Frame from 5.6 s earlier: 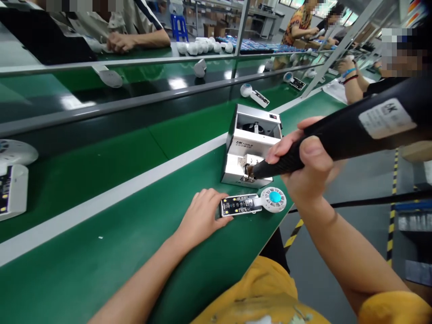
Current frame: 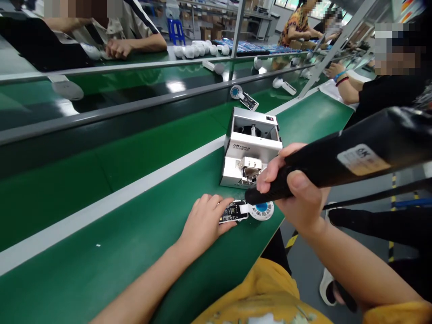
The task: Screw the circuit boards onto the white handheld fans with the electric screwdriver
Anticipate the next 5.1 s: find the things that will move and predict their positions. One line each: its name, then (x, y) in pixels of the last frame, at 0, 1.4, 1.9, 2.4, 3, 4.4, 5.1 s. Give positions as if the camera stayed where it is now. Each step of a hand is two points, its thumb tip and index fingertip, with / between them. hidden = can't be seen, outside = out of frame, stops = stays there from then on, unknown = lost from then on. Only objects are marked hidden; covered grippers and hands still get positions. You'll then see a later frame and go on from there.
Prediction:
black electric screwdriver: (341, 157) (343, 143) (324, 195) (322, 194) (327, 161) (300, 167) (305, 177)
left hand: (232, 223)/(231, 201) (233, 222)/(230, 201) (234, 223)/(232, 202) (225, 226)/(226, 199) (229, 219)/(230, 201) (230, 207)/(230, 203) (235, 222)/(230, 199)
right hand: (287, 171)/(284, 154) (296, 149)/(300, 137) (282, 210)/(278, 188) (297, 197)/(292, 172) (287, 171)/(283, 154) (269, 181)/(264, 162) (272, 193)/(268, 168)

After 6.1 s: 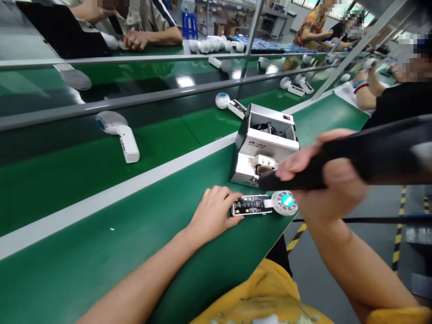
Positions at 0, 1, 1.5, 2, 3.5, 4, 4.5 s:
black electric screwdriver: (358, 160) (331, 198) (362, 214) (325, 205) (324, 205) outside (395, 134)
white handheld fan with circuit board: (263, 204) (245, 206) (245, 210) (119, 132) (90, 131) stops
white handheld fan with circuit board: (230, 104) (230, 104) (230, 104) (230, 104) (262, 212) (276, 200) (269, 197)
left hand: (239, 216)/(240, 197) (238, 215)/(240, 201) (225, 210)/(226, 196) (138, 146)/(149, 150) (219, 222)/(222, 204) (235, 219)/(235, 196) (235, 215)/(237, 197)
right hand: (312, 160)/(313, 142) (279, 211)/(276, 189) (368, 227)/(351, 188) (344, 201)/(328, 185) (300, 204)/(298, 190) (380, 169)/(363, 151) (329, 141)/(325, 138)

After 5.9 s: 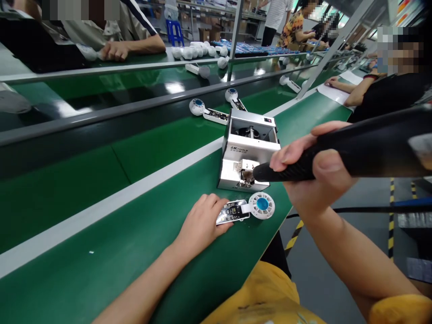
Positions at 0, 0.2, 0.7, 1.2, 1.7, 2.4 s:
black electric screwdriver: (354, 150) (352, 141) (347, 148) (343, 154) (338, 160) (254, 161)
right hand: (310, 149)/(315, 134) (295, 148)/(297, 138) unknown

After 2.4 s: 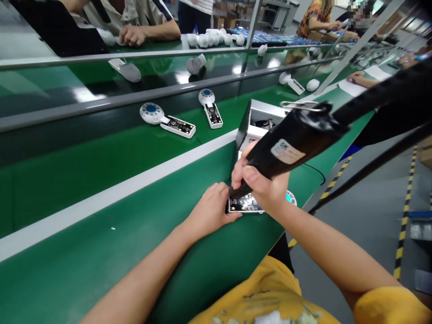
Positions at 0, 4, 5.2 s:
black electric screwdriver: (280, 151) hidden (377, 160)
white handheld fan with circuit board: (259, 202) (138, 134) (138, 134)
white handheld fan with circuit board: (211, 108) (248, 204) (258, 200)
left hand: (240, 214)/(237, 194) (229, 215)/(234, 193) (240, 211)/(240, 193)

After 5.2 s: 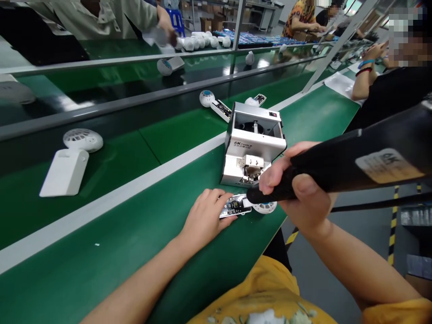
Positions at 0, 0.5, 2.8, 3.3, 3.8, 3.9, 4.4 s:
black electric screwdriver: (344, 164) (311, 159) hidden (359, 147) (294, 165) (280, 162) (342, 161)
white handheld fan with circuit board: (246, 204) (245, 204) (243, 205) (253, 203) (250, 205) (249, 205) (254, 204)
right hand: (294, 173)/(290, 154) (265, 175)/(267, 161) unknown

